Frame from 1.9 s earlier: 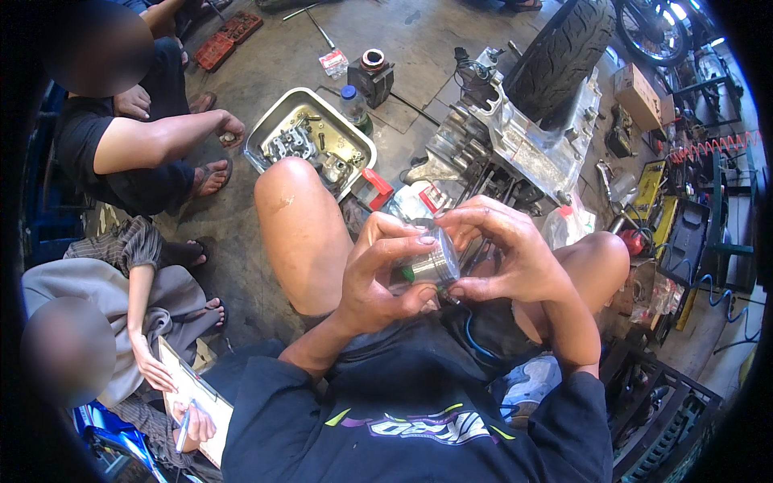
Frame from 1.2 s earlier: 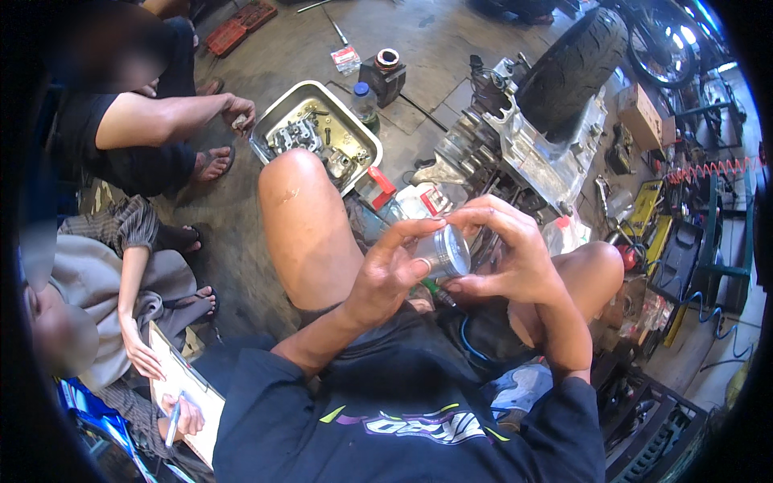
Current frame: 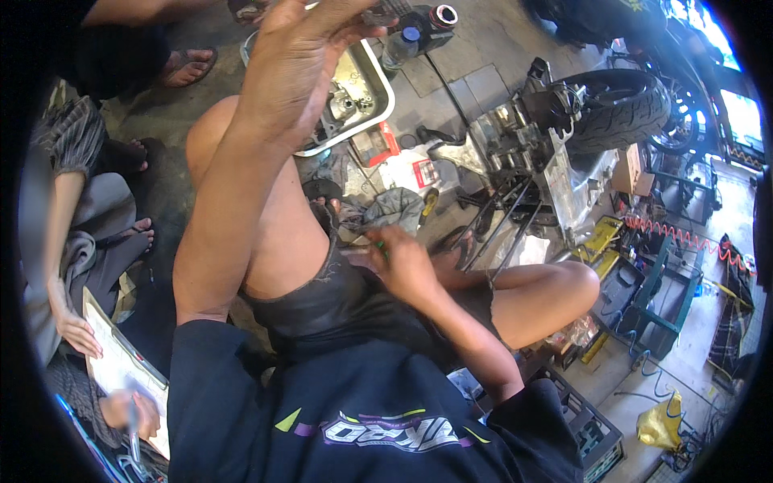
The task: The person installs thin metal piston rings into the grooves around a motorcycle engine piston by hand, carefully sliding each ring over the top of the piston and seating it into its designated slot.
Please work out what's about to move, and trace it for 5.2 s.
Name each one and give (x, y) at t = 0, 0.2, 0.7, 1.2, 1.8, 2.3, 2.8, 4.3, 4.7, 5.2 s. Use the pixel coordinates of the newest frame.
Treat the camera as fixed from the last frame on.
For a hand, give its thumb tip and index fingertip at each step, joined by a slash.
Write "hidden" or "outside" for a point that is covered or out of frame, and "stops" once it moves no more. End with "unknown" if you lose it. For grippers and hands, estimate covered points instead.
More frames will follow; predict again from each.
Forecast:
silver engine piston: (377, 17) outside outside outside outside outside outside outside (399, 2) (442, 22)
grey shop rag: (389, 213) (389, 213) (389, 213) (389, 213) (389, 213) (360, 203) (365, 204) (372, 203) (367, 197) (367, 197)
left hand: outside outside outside outside outside outside outside outside outside (440, 18)/outside
right hand: (377, 249)/(378, 236) (404, 202)/(407, 195) (421, 181)/(425, 176) (391, 205)/(401, 195) (383, 209)/(385, 211) (342, 218)/(341, 210) (355, 230)/(356, 217) (348, 274)/(348, 262) (588, 117)/(593, 114) (540, 107)/(582, 93)

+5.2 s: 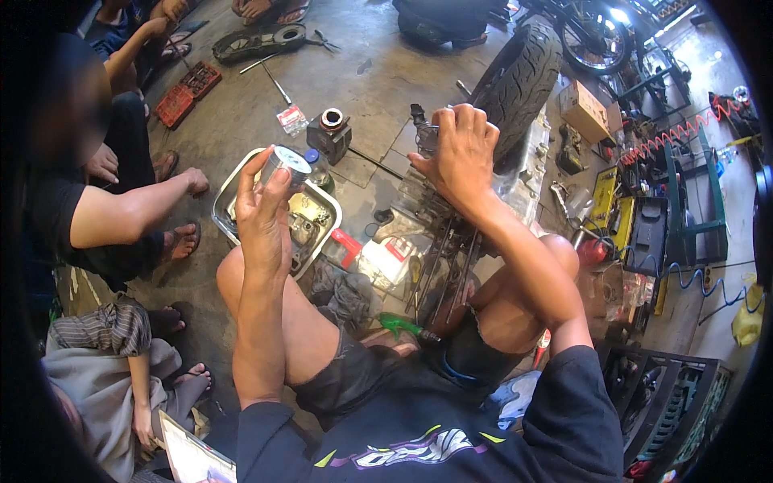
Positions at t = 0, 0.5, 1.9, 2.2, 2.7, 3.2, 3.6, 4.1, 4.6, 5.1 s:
silver engine piston: (286, 169) (288, 167) (288, 169) (286, 169) (287, 170) (291, 171) (309, 186) (322, 211) (329, 216) (324, 205)
thin metal piston ring: hidden hidden (430, 135) (429, 133) (443, 124) (442, 126) (446, 157) (434, 167) (429, 176) (435, 170)
left hand: (279, 173)/(273, 149) (281, 171)/(275, 148) (282, 170)/(273, 148) (280, 171)/(271, 148) (277, 171)/(271, 151) (289, 175)/(274, 151) (337, 203)/(295, 163) (355, 226)/(277, 202) (364, 232)/(290, 221) (352, 219)/(282, 197)
right hand: (420, 155)/(439, 119) (425, 148)/(438, 119) (429, 129)/(435, 124) (436, 127)/(438, 123) (450, 124)/(450, 121) (453, 137)/(454, 135) (456, 154)/(461, 150) (448, 167)/(452, 160) (441, 170)/(442, 159) (442, 163)/(440, 154)

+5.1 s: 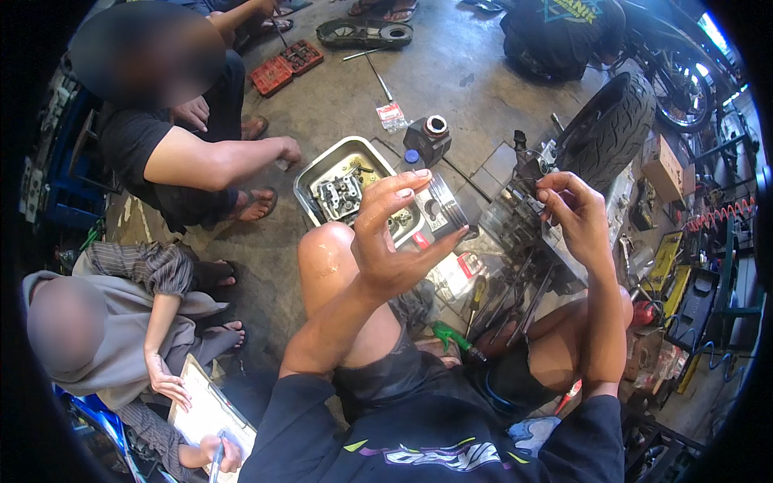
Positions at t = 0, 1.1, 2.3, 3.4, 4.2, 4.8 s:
silver engine piston: (440, 208) (441, 211) (455, 211) (470, 309) (459, 305) (457, 325)
thin metal piston ring: (533, 199) (514, 194) (522, 203) (525, 234) (495, 253) (521, 235)
left hand: (456, 227)/(409, 191) (458, 231)/(414, 195) (473, 243)/(440, 186) (434, 357)/(497, 256) (390, 340)/(501, 250) (389, 358)/(494, 267)
right hand: (541, 194)/(540, 185) (530, 207)/(527, 194) (542, 195)/(532, 190) (529, 278)/(535, 267) (515, 269)/(525, 254) (543, 228)/(532, 216)

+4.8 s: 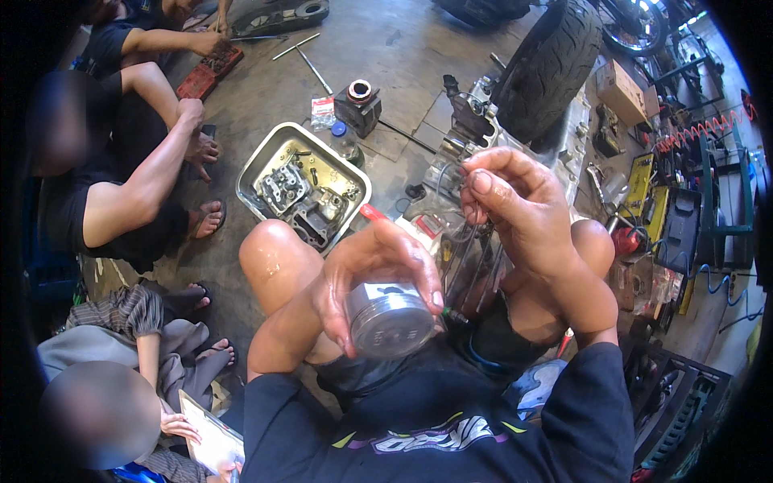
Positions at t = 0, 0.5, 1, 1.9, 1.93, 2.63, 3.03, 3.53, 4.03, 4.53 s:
silver engine piston: (389, 318) (403, 333) (415, 331) (414, 289) (415, 289) (414, 286) (417, 284) (426, 292) (424, 290) (409, 284)
thin metal piston ring: (452, 193) (433, 213) (442, 236) (420, 230) (421, 229) (418, 227) (424, 226) (428, 234) (427, 231) (408, 221)
thin metal piston ring: hidden hidden hidden hidden hidden (478, 97) (482, 101) (457, 212) (465, 219) (457, 250)
left hand: (327, 364)/(419, 241) (336, 383)/(459, 229) (353, 380)/(473, 223) (379, 341)/(444, 243) (381, 340)/(444, 242) (383, 332)/(438, 240) (390, 325)/(437, 237) (406, 334)/(445, 251) (402, 334)/(444, 254) (384, 334)/(428, 240)
right hand: (477, 180)/(462, 167) (441, 203)/(428, 196) (434, 231)/(419, 216) (482, 117)/(497, 97) (478, 115)/(493, 95) (477, 91)/(486, 91) (493, 102)/(490, 97) (469, 189)/(464, 180) (487, 218)/(487, 198) (502, 286)/(490, 267)

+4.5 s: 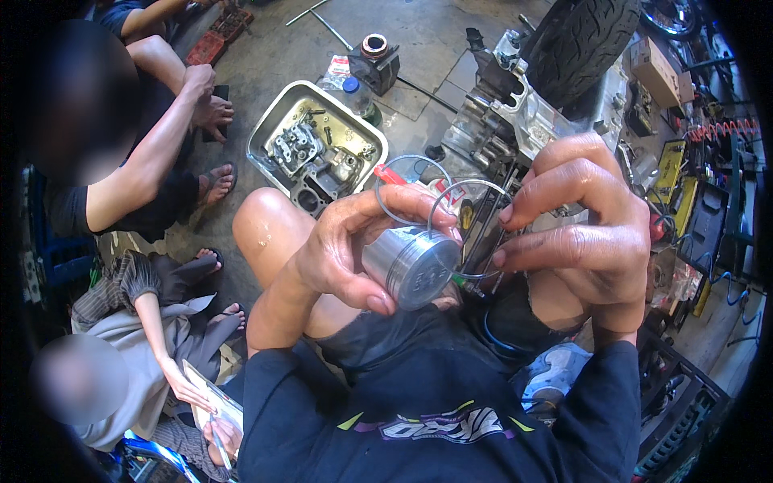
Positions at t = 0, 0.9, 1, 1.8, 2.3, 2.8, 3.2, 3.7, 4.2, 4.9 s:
silver engine piston: (411, 266) (408, 260) (409, 258) (400, 263) (432, 267) (442, 264) (433, 226) (440, 224) (452, 246) (434, 228)
thin metal piston ring: (413, 188) (410, 186) (412, 185) (401, 190) (425, 196) (449, 201) (497, 168) (504, 187) (503, 198) (500, 159)
thin metal piston ring: (471, 229) (551, 61) (550, 33) (496, 82) hidden hidden hidden hidden hidden hidden
left hand: (377, 325)/(438, 212) (371, 318)/(431, 208) (372, 316)/(432, 206) (376, 314)/(429, 208) (414, 316)/(455, 218) (438, 308)/(469, 207) (445, 271)/(433, 158) (442, 264)/(436, 180) (451, 281)/(456, 208) (440, 262)/(422, 217)
right hand: (523, 279)/(510, 255) (576, 74)/(578, 63) (566, 61)/(571, 52) (507, 101)/(508, 90) (490, 137)/(482, 120) (488, 158)/(477, 142) (521, 187)/(527, 177) (518, 179)/(522, 170) (511, 183)/(512, 169) (523, 133)/(515, 127)

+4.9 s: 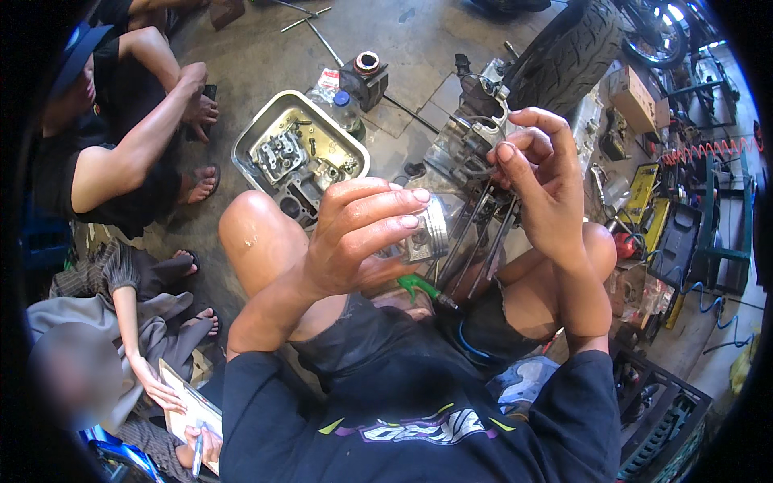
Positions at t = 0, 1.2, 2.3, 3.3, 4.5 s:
silver engine piston: (422, 231) (429, 208) (418, 208) (425, 219) (421, 275)
thin metal piston ring: (481, 173) (450, 166) (494, 173) (471, 213) (478, 235)
left hand: (424, 263)/(414, 218) (424, 255)/(406, 158) (426, 239)/(407, 177) (435, 247)/(436, 198) (399, 321)/(432, 214)
right hand: (503, 151)/(495, 146) (455, 237)/(465, 178) (521, 167)/(513, 133) (481, 251)/(477, 245) (494, 215)/(480, 202)

